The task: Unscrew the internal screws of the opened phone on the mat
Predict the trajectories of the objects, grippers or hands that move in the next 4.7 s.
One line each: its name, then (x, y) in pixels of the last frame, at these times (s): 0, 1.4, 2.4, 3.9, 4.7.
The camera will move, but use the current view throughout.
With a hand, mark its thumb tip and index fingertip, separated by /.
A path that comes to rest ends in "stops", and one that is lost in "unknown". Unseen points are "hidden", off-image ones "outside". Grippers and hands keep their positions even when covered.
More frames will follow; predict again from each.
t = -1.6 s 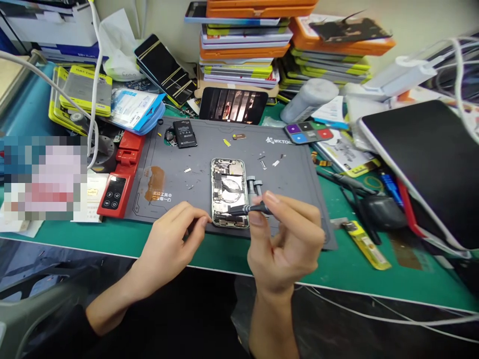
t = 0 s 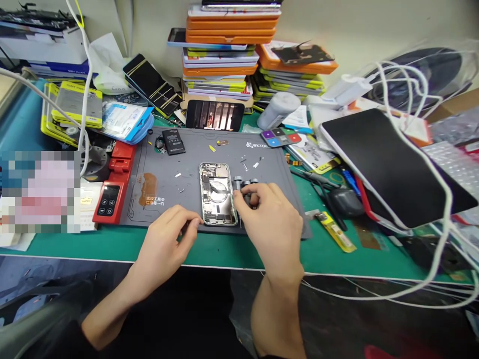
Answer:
grey precision screwdriver: (238, 191) (241, 204) (233, 202) (232, 205) (229, 205)
left hand: (196, 220)/(200, 227) (202, 228)/(207, 211) (201, 228)/(207, 227) (205, 230)/(210, 226) (203, 231)/(210, 229)
right hand: (236, 193)/(243, 199) (233, 207)/(260, 178) (229, 210)/(249, 180) stops

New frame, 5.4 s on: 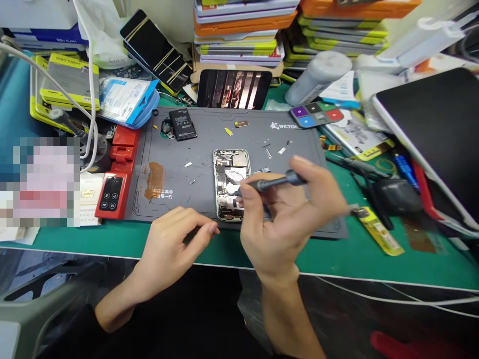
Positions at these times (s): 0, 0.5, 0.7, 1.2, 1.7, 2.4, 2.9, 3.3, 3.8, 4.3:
grey precision screwdriver: (271, 183) (256, 180) (255, 179) (239, 182) (236, 187) (240, 185) (350, 200) (357, 204) stops
small metal bracket: (192, 182) (192, 182) (192, 182) (192, 182) (192, 182) hidden hidden hidden (225, 205) (227, 203)
left hand: (214, 224)/(212, 236) (218, 226)/(216, 237) (217, 227)/(214, 237) (217, 227)/(212, 238) (217, 227)/(212, 238) (190, 183)/(191, 176) (205, 199)/(205, 199) (219, 205)/(217, 206) (222, 206)/(221, 207) (222, 205)/(223, 205)
right hand: (240, 192)/(284, 169) (229, 191)/(257, 168) (231, 191)/(260, 159) (229, 197)/(251, 161) (239, 191)/(241, 165) (244, 193)/(244, 170) (297, 207)/(448, 184) (303, 216)/(435, 199) (307, 210)/(422, 190) (311, 209)/(425, 189)

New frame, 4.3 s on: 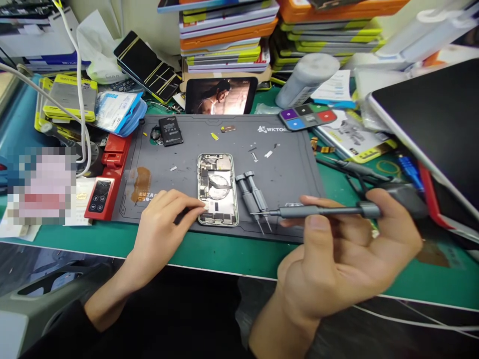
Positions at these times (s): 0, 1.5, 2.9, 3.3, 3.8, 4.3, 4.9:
grey precision screwdriver: (322, 211) (193, 201) (232, 211) stops
left hand: (201, 209)/(202, 209) (159, 206)/(161, 203) (188, 228)/(196, 226) (188, 229)/(195, 222) (188, 229)/(195, 224) (188, 230)/(195, 225) (187, 230)/(196, 229)
right hand: (286, 215)/(380, 196) (197, 210)/(192, 208) (229, 215)/(253, 185) (229, 215)/(247, 193) (230, 215)/(248, 189) (230, 215)/(248, 187) (230, 217)/(246, 184)

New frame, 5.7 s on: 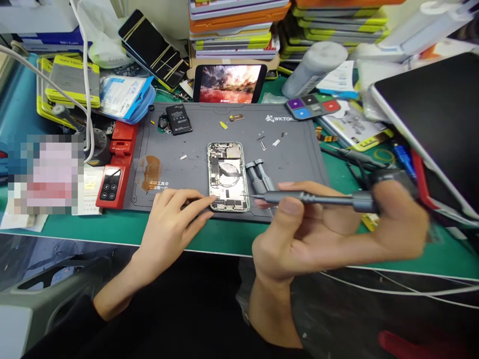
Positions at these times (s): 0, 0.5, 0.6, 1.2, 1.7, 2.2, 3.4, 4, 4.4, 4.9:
grey precision screwdriver: (314, 199) (251, 189) (252, 189) (242, 189) (240, 190) (239, 190) (242, 190) (264, 194) (199, 194) (263, 195)
left hand: (207, 212)/(212, 197) (206, 211)/(214, 199) (207, 211)/(214, 199) (207, 211)/(214, 199) (206, 212)/(214, 199) (205, 211)/(214, 198) (206, 211)/(214, 199) (204, 210)/(212, 199) (179, 205)/(183, 222) (194, 208)/(196, 200)
right hand: (282, 202)/(389, 181) (231, 198)/(272, 173) (231, 199)/(273, 173) (225, 201)/(262, 179) (238, 198)/(266, 176) (238, 196)/(261, 174) (240, 197)/(265, 175) (239, 199)/(297, 179) (212, 206)/(191, 199) (256, 202)/(289, 175)

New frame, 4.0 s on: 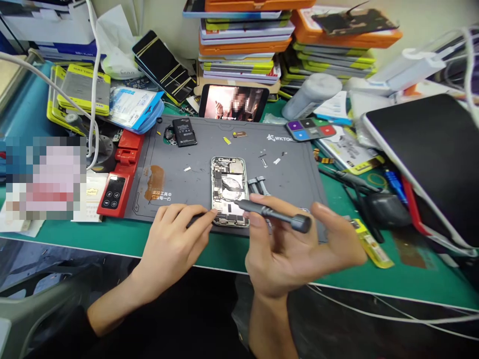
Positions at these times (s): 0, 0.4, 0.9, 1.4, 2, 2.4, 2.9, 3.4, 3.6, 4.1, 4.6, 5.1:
grey precision screwdriver: (271, 212) (203, 207) (269, 214) (251, 216) stops
left hand: (207, 223)/(216, 212) (183, 217)/(186, 235) (198, 221)/(200, 213) (214, 236)/(219, 227) (212, 233)/(219, 226) (209, 232)/(221, 226) (210, 234)/(220, 227) (211, 235)/(219, 229) (210, 234)/(218, 228) (210, 235)/(220, 228) (215, 240)/(222, 230) (216, 244)/(220, 230)
right hand: (244, 214)/(308, 202) (215, 220)/(196, 212) (262, 220)/(297, 197) (242, 222)/(272, 188) (245, 220)/(271, 186) (245, 219)/(270, 186) stops

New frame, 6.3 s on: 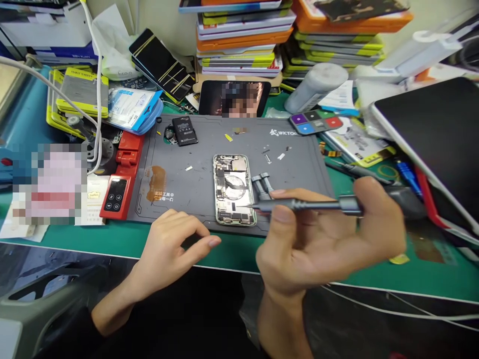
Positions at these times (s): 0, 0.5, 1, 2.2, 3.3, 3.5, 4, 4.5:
grey precision screwdriver: (307, 205) (277, 208) (283, 206) (253, 201) (244, 206) (246, 208) (253, 206) (255, 205)
left hand: (219, 238)/(206, 247) (211, 229)/(204, 249) (212, 228)/(204, 248) (211, 227)/(205, 248) (205, 212)/(204, 212) (186, 177)/(183, 174) (188, 168)/(179, 170) (200, 189)/(195, 187)
right hand: (270, 209)/(354, 183) (248, 211)/(308, 188) (257, 210)/(324, 184) (230, 211)/(275, 182) (241, 211)/(263, 194) (244, 212)/(269, 195) (239, 217)/(283, 194) (238, 217)/(289, 193)

